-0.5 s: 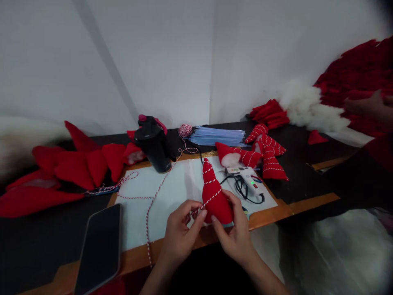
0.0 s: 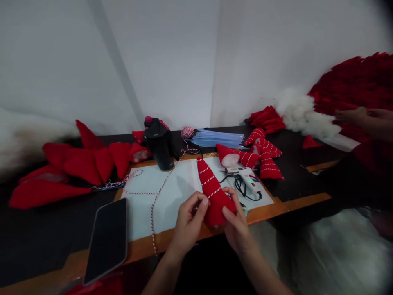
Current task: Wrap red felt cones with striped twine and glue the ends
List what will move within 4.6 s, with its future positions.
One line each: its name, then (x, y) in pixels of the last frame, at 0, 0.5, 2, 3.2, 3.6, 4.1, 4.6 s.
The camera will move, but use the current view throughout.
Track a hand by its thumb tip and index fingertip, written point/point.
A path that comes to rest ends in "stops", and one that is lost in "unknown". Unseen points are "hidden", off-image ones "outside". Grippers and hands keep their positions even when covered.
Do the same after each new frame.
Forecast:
left hand: (208, 199)/(208, 209) (207, 199)/(207, 210) (208, 203)/(208, 212) (209, 204)/(208, 214) (207, 207)/(208, 217) (207, 206)/(206, 216) (206, 204)/(205, 211)
right hand: (223, 208)/(225, 191) (223, 205)/(221, 192) (225, 197)/(223, 184) (226, 191)/(220, 186) (226, 191)/(219, 188) (225, 189)/(216, 186) (224, 188)/(218, 183)

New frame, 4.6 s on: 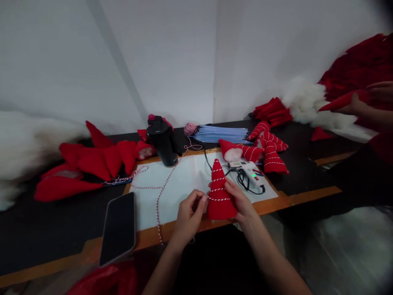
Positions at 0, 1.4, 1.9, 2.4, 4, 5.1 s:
red felt cone wrapped in twine: (219, 193) (209, 173) (209, 176) hidden (216, 180) (216, 187)
red and white striped twine: (158, 211) (168, 198) (171, 199) (174, 201) (174, 191) (171, 187)
left hand: (206, 197)/(206, 204) (217, 213)/(219, 215) (221, 215)/(223, 221) (208, 218)/(210, 224) (195, 206)/(195, 206) (203, 194)/(204, 190)
right hand: (224, 182)/(219, 177) (223, 148)/(208, 152) (207, 159)/(209, 153) unknown

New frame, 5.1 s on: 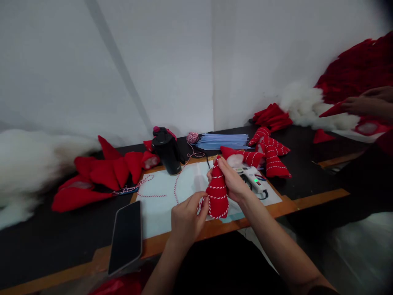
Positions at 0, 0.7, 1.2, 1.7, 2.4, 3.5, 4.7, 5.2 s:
red felt cone wrapped in twine: (217, 192) (221, 187) (223, 184) (232, 188) (257, 202) (199, 206) stops
red and white striped twine: (176, 193) (191, 216) (187, 183) (188, 185) (192, 195) (187, 192) stops
white hot glue gun: (254, 179) (254, 179) (254, 179) (254, 179) (254, 179) (254, 179) (245, 220) (242, 220)
left hand: (206, 199)/(207, 196) (247, 258)/(248, 252) (200, 200)/(201, 197) (207, 202)/(212, 200) (231, 224)/(239, 217) (194, 219)/(199, 212) (196, 222)/(200, 217) (198, 222)/(202, 216)

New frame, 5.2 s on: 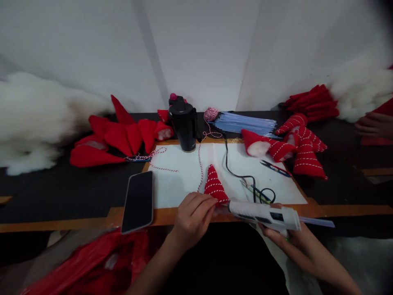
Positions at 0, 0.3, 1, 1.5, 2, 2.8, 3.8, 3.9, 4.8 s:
white hot glue gun: (267, 216) (276, 215) (264, 204) (259, 198) (251, 193) (249, 185) (240, 176) (236, 177) (256, 172)
right hand: (267, 232)/(261, 222) (274, 231)/(267, 221) (262, 220)/(255, 212) (260, 217)/(259, 216) (253, 210)/(257, 212) (249, 201)/(258, 209) (241, 189)/(245, 195) (236, 188)/(241, 193) unknown

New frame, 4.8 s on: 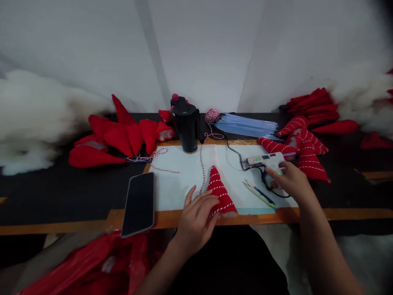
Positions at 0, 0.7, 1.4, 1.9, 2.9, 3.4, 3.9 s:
red and white striped twine: (203, 175) (207, 185) (206, 186) (206, 168) stops
white hot glue gun: (263, 175) (277, 172) (277, 172) (277, 172) (278, 224) (292, 240) hidden
green and blue thread snips: (259, 193) (234, 226) (222, 225) (255, 195) stops
left hand: (214, 210)/(220, 204) (210, 221)/(216, 221) (209, 225)/(212, 228) (207, 212)/(218, 201) (215, 205)/(220, 198) (219, 204)/(227, 203) (225, 200)/(230, 201)

